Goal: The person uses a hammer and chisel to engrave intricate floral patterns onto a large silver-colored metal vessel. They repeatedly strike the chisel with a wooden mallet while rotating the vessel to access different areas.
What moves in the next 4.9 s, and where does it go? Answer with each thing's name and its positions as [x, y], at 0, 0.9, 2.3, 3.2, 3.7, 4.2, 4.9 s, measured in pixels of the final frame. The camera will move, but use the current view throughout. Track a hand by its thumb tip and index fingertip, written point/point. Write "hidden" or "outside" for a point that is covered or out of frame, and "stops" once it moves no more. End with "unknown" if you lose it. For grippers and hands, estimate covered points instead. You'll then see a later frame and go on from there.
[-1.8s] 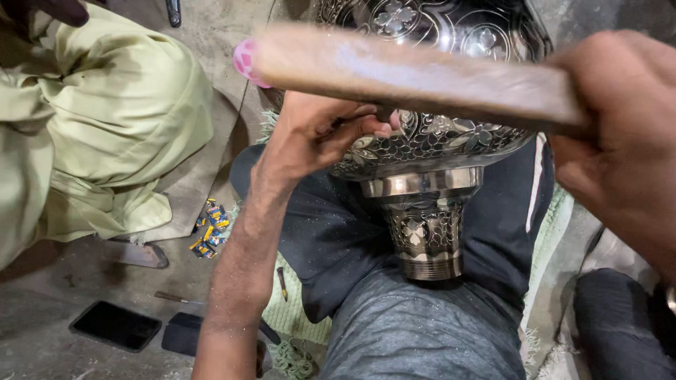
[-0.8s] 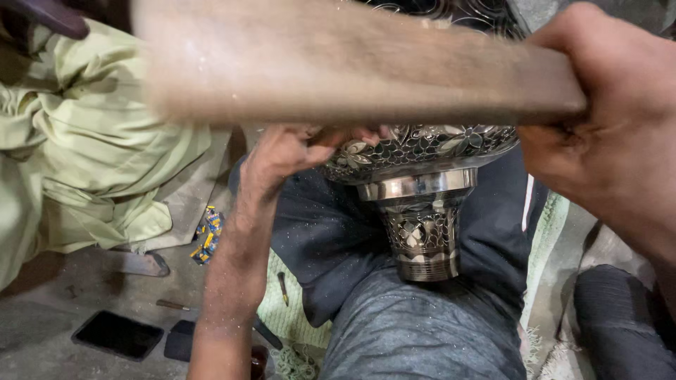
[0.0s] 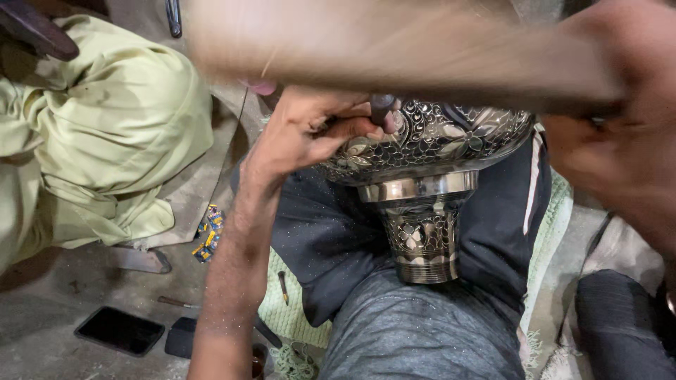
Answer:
flat wooden mallet stick: [412, 51] [316, 77] [368, 16] [584, 123] [660, 65] [524, 49] [450, 36]
dark metal chisel: [380, 108] hidden [359, 107] [330, 72] [385, 90] [385, 94] [384, 85]
large engraved silver metal vessel: [417, 114] [417, 114] [417, 114] [390, 95] [411, 105] stops
left hand: [364, 128]/[379, 101] [369, 137]/[371, 116] [365, 130]/[370, 103] [343, 105]/[341, 59] [367, 116]/[381, 64] [366, 117]/[383, 70] [364, 108]/[372, 66]
right hand: [555, 110]/[544, 64] [510, 97]/[490, 59] [513, 93]/[503, 58] [491, 102]/[523, 82] [602, 200]/[626, 179] [582, 144]/[612, 99] [540, 114]/[544, 26]

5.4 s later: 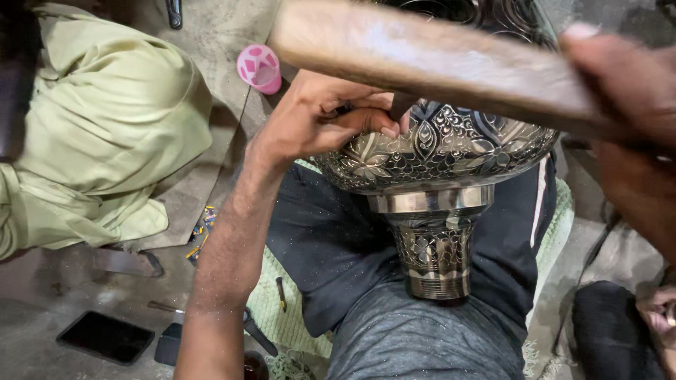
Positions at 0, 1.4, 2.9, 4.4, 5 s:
flat wooden mallet stick: [449, 69] [441, 54] [502, 88] [442, 75] [501, 77]
dark metal chisel: [400, 106] [382, 100] [378, 112] [370, 127] [373, 117]
left hand: [378, 121]/[399, 93] [372, 125]/[392, 97] [372, 127]/[392, 96] [348, 129]/[371, 112] [375, 135]/[388, 113]
right hand: [566, 131]/[579, 55] [547, 137]/[553, 92] [572, 144]/[576, 106] [595, 121]/[592, 74] [583, 114]/[587, 78]

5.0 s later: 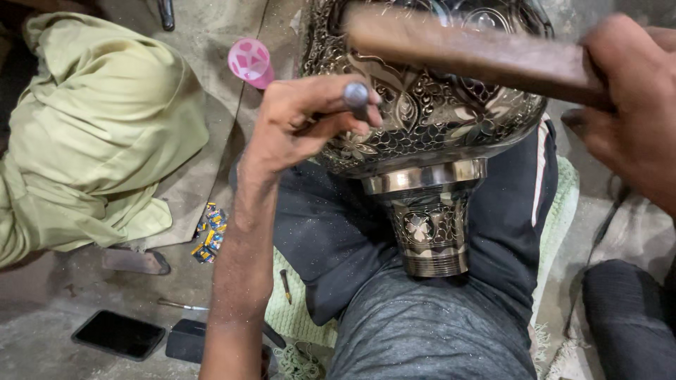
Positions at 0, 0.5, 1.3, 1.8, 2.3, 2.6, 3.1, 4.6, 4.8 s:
flat wooden mallet stick: [486, 55] [557, 74] outside outside outside [364, 27] [361, 64] [398, 47] [345, 37]
dark metal chisel: [358, 101] [286, 74] [355, 72] [365, 66] [355, 76] [358, 83] hidden [356, 100] [357, 90]
left hand: [362, 120]/[372, 96] [314, 90]/[304, 73] [375, 91]/[359, 53] [375, 89]/[370, 47] [373, 94]/[367, 63] [376, 90]/[369, 76] [375, 100]/[368, 80] [368, 105]/[366, 80] [374, 102]/[365, 76]
right hand: [570, 87]/[571, 50] [611, 153]/[621, 140] [624, 160]/[641, 140] outside outside outside outside outside outside

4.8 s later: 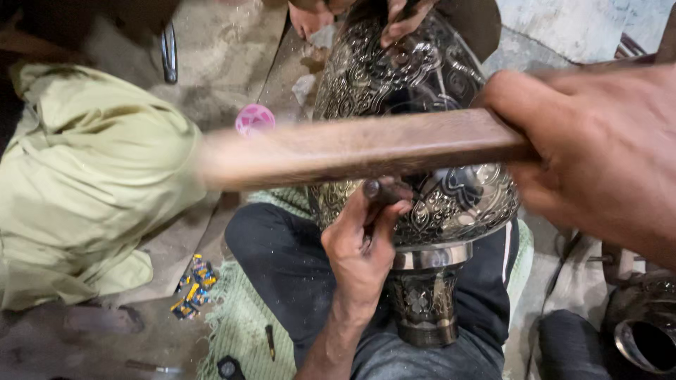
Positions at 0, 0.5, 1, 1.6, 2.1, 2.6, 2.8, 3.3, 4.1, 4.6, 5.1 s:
flat wooden mallet stick: [375, 148] [377, 187] [399, 186] [370, 205] [390, 183] [322, 200] [353, 217] [374, 218] [366, 222] [352, 239] [383, 209]
dark metal chisel: [383, 192] hidden hidden hidden [359, 215] [361, 220] hidden hidden hidden hidden hidden
left hand: [398, 202]/[393, 183] [393, 204]/[388, 195] [386, 212]/[386, 195] [375, 212]/[375, 193] [380, 208]/[379, 195] [383, 216]/[370, 201] [379, 216]/[359, 204] [370, 223]/[362, 215] [370, 225]/[365, 213] [372, 226]/[359, 212] [373, 224]/[365, 219]
right hand: [507, 141]/[512, 125] [521, 161]/[509, 145] [521, 170]/[513, 144] [529, 172]/[519, 143] [519, 164]/[520, 146] [468, 144]/[480, 142] [454, 172]/[455, 148] [459, 176]/[449, 150] [482, 166]/[486, 150] [500, 181]/[505, 168] [507, 186]/[500, 165]

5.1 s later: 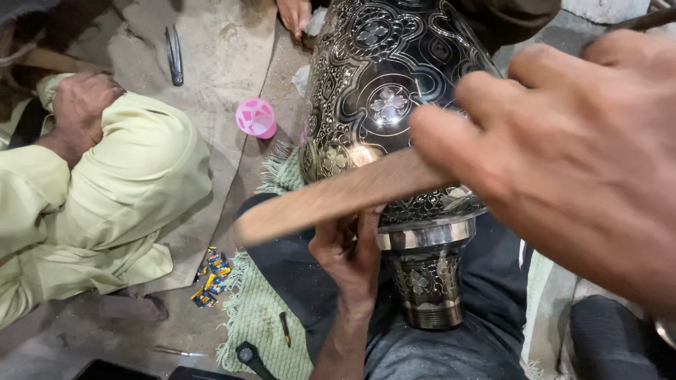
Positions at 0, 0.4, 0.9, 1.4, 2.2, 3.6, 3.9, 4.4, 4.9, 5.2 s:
flat wooden mallet stick: [354, 192] [355, 177] [379, 156] [292, 247] [340, 223] [409, 135] [303, 198] [359, 248] [371, 228] [305, 262]
left hand: [366, 210]/[358, 206] [365, 211]/[344, 201] [373, 203]/[350, 196] [369, 218]/[347, 206] [363, 218]/[363, 233] [371, 204]/[351, 191] [373, 205]/[351, 198] [375, 207]/[359, 197] [375, 212]/[357, 208] [373, 209]/[358, 209]
right hand: [487, 161]/[474, 138] [477, 152]/[486, 135] [488, 150]/[493, 127] [436, 184]/[418, 149] [436, 192]/[445, 172] [510, 155]/[527, 129] [469, 188]/[481, 172] [450, 219]/[457, 198] [452, 202]/[468, 178] [466, 201]/[478, 182]

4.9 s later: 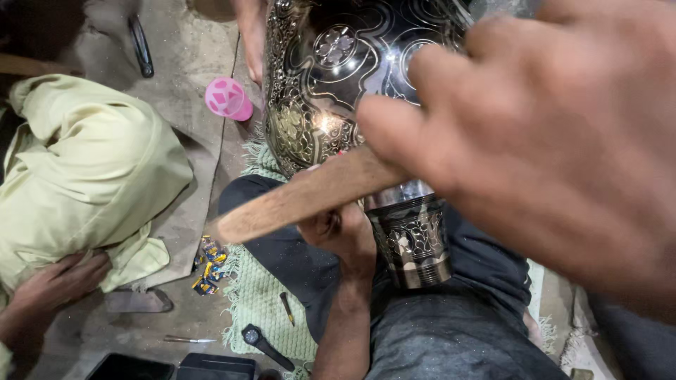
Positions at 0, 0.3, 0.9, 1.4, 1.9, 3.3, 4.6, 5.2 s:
flat wooden mallet stick: [317, 192] [255, 237] [392, 102] [278, 246] [331, 205] [286, 234] [450, 70] outside
dark metal chisel: hidden hidden [324, 186] hidden hidden hidden [265, 143] [283, 145]
left hand: [354, 184]/[335, 182] [352, 180]/[337, 183] [357, 166]/[335, 164] [362, 192]/[333, 168] [360, 194]/[324, 169] [344, 182]/[323, 178] [284, 164]/[245, 135] [299, 167]/[258, 136]
right hand: [396, 151]/[411, 123] [416, 149]/[425, 125] [506, 72]/[493, 55] [397, 178]/[415, 156] [407, 175]/[424, 149] [465, 125]/[461, 111] [546, 133]/[519, 69] [528, 91]/[511, 40]

